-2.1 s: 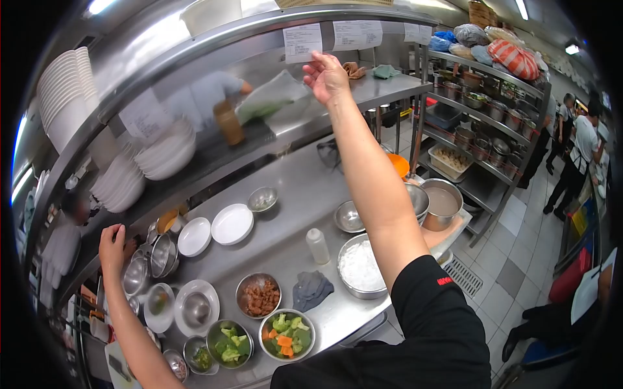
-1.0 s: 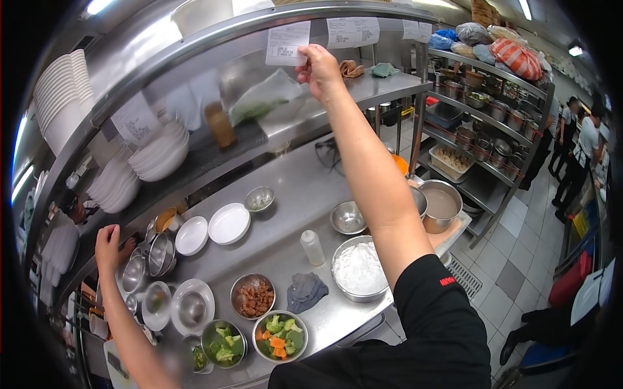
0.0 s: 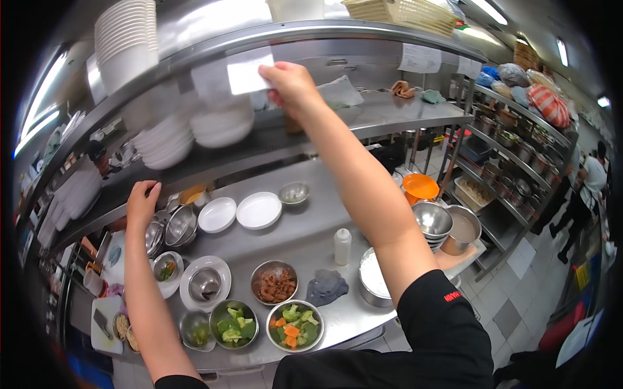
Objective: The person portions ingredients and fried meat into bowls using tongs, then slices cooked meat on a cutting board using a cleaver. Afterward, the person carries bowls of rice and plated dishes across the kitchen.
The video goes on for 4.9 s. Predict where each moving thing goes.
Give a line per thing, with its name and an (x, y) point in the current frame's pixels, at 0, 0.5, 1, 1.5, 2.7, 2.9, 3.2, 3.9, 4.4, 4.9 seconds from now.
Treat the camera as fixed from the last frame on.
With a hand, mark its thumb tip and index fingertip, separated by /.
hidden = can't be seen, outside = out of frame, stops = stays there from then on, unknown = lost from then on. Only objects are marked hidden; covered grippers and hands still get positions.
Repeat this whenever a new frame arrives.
white paper order ticket: (413, 57) (413, 57) (402, 61) (284, 75) hidden hidden hidden hidden hidden hidden
small steel bowl of brown meat pieces: (274, 282) (274, 282) (274, 282) (274, 282) (266, 277) (242, 255) (234, 247) stops
small steel bowl of chopped scallions: (294, 193) (294, 193) (294, 193) (294, 193) (294, 193) (294, 193) (294, 193) (284, 218) (293, 291) (293, 291)
left hand: (157, 183)/(154, 182) (157, 182)/(153, 182) (158, 184)/(155, 184) (156, 192)/(153, 190) outside outside outside outside outside outside
right hand: (260, 65)/(260, 74) (350, 56)/(343, 65) (403, 66)/(402, 71) (293, 68)/(300, 71) (272, 280)/(273, 282) (247, 249)/(252, 255) (272, 213)/(276, 221) (294, 220)/(295, 221) (255, 240)/(256, 228) (233, 223)/(237, 218)

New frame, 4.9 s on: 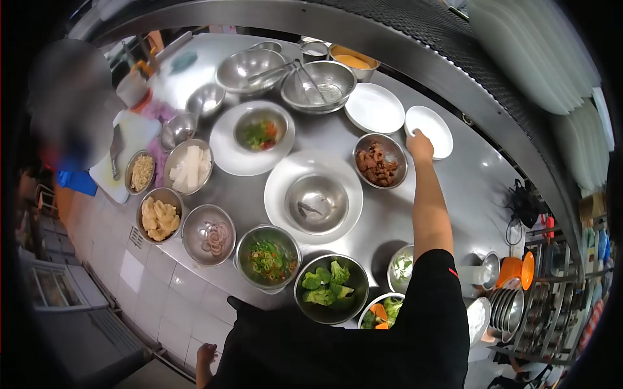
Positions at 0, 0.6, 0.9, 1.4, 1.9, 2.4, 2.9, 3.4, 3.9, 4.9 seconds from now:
small steel bowl of brown meat pieces: (380, 161) (380, 161) (380, 161) (380, 161) (380, 161) (380, 161) (381, 156) (395, 141) stops
steel bowl of yellow tofu puffs: (161, 215) (161, 215) (161, 215) (161, 215) (161, 215) (162, 204) (154, 221) (154, 220) (207, 201) (397, 186)
left hand: (215, 342)/(214, 344) (202, 330)/(204, 332) (155, 285)/(159, 287) (117, 185)/(124, 189) (115, 206)/(125, 208) (132, 207)/(139, 200) (137, 229)/(141, 221) (130, 226)/(136, 221) (178, 200)/(190, 181) (189, 118)/(194, 117)
right hand: (403, 133)/(410, 130) (395, 126)/(401, 115) (240, 193)/(245, 174) (136, 270)/(138, 269) (153, 270)/(157, 269) (158, 268)/(165, 261) (395, 177)/(398, 179) (416, 157)/(412, 157) (445, 231)/(442, 223) (379, 335)/(380, 324)

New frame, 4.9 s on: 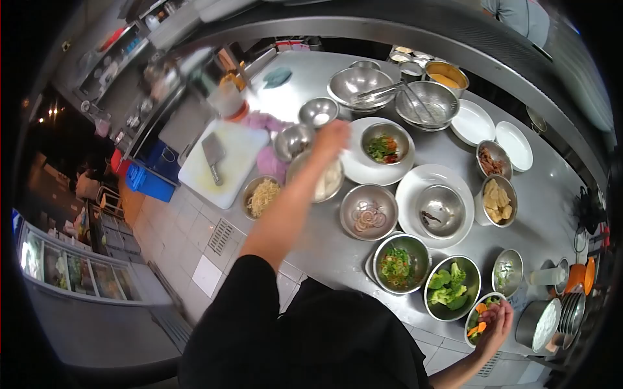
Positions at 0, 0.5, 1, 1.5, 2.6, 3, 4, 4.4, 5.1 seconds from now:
plastic jug of red sauce: (229, 101) (229, 101) (229, 91) (228, 111) (421, 286) (451, 200) (456, 136) stops
left hand: (347, 126)/(348, 125) (220, 87)/(221, 97) (215, 89)/(216, 93) (206, 100)/(211, 103) (409, 253)/(401, 256) (432, 174)/(424, 179) (382, 119)/(376, 117) (274, 111)/(265, 103) (287, 87)/(288, 82)
right hand: (503, 306)/(501, 299) (346, 234)/(349, 233) (319, 229)/(322, 228) (329, 241)/(333, 237) (443, 329)/(444, 316) (446, 318)/(446, 306) (450, 295)/(449, 284) (363, 206)/(367, 196) (371, 67)/(376, 59)

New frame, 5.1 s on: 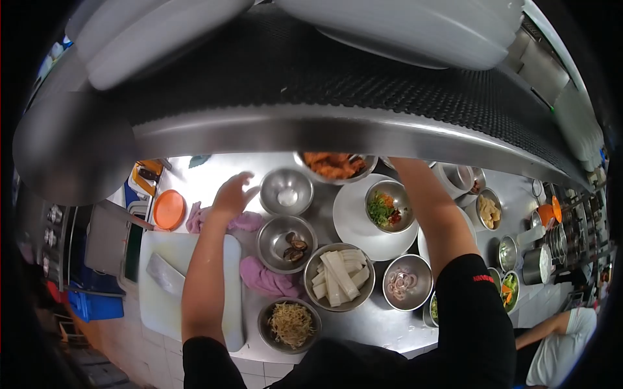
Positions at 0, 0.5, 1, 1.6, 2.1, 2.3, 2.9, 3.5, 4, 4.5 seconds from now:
large steel bowl for fried meat: (336, 161) (332, 149) (328, 158) (331, 149) (331, 149) (331, 149) (331, 149) (331, 149) (331, 146) (348, 150)
metal tongs: (366, 133) (372, 130) (347, 153) (316, 140) (224, 262) (273, 300) (432, 311) (490, 288) (495, 295) (440, 284)
slab of fried meat: (313, 159) (313, 159) (308, 148) (268, 139) (189, 258) (195, 257) stops
left hand: (257, 185)/(250, 174) (297, 155)/(288, 141) (291, 149)/(287, 141) (247, 142)/(247, 136) (165, 265)/(163, 267) (155, 282)/(157, 286) (330, 326)/(328, 325) (321, 174)/(315, 179) (303, 142)/(301, 149) (307, 150)/(305, 155)
right hand: (367, 127)/(368, 114) (397, 131)/(397, 113) (364, 161)/(363, 141) (320, 160)/(327, 140) (252, 286)/(252, 265) (321, 320)/(317, 295) (460, 338)/(462, 320) (500, 321)/(501, 308) (498, 320)/(501, 309) (467, 304)/(473, 288)

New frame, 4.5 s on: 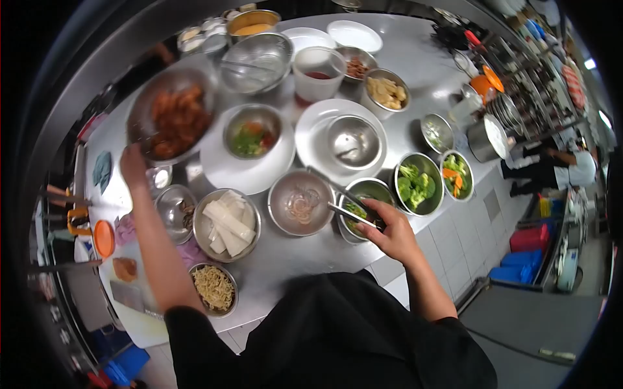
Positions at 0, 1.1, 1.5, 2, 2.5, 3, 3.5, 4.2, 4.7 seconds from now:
large steel bowl for fried meat: (172, 116) (186, 140) (175, 145) (170, 144) (170, 147) (176, 147) (174, 151) (175, 153) (190, 160)
metal tongs: (346, 201) (287, 141) (291, 138) (291, 134) (283, 138) (260, 148) (280, 128) (276, 128) (249, 148)
left hand: (135, 142)/(141, 144) (156, 171)/(156, 176) (147, 177)/(148, 181) (141, 178)/(143, 179) (141, 181)/(143, 182) (146, 181)/(149, 189) (146, 183)/(148, 191) (146, 185)/(148, 197) (158, 191)/(158, 203)
right hand: (361, 225)/(365, 200) (304, 153)/(309, 138) (305, 150)/(310, 135) (305, 146)/(311, 133) (296, 150)/(302, 136) (277, 158)/(280, 135) (300, 145)/(304, 126) (291, 145)/(298, 124) (274, 157)/(269, 134)

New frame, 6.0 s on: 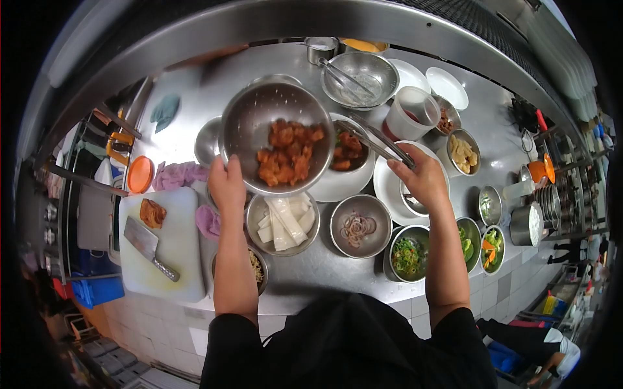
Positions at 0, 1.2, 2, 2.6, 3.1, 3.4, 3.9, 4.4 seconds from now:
large steel bowl for fried meat: (276, 138) (363, 133) (381, 143) (382, 148) (383, 147) (384, 149) (382, 155) (385, 157)
metal tongs: (382, 143) (446, 201) (431, 191) (438, 183) (446, 182) (442, 182) (430, 184) (434, 186)
left hand: (233, 155)/(229, 165) (319, 136)/(312, 140) (339, 142)/(328, 151) (339, 149)/(328, 158) stops
right hand: (392, 161)/(400, 146) (457, 224)/(463, 205) (446, 217)/(452, 199) (451, 209)/(457, 192) (459, 205)/(460, 192) (455, 205)/(455, 196) (443, 203)/(446, 188) (453, 206)/(454, 186)

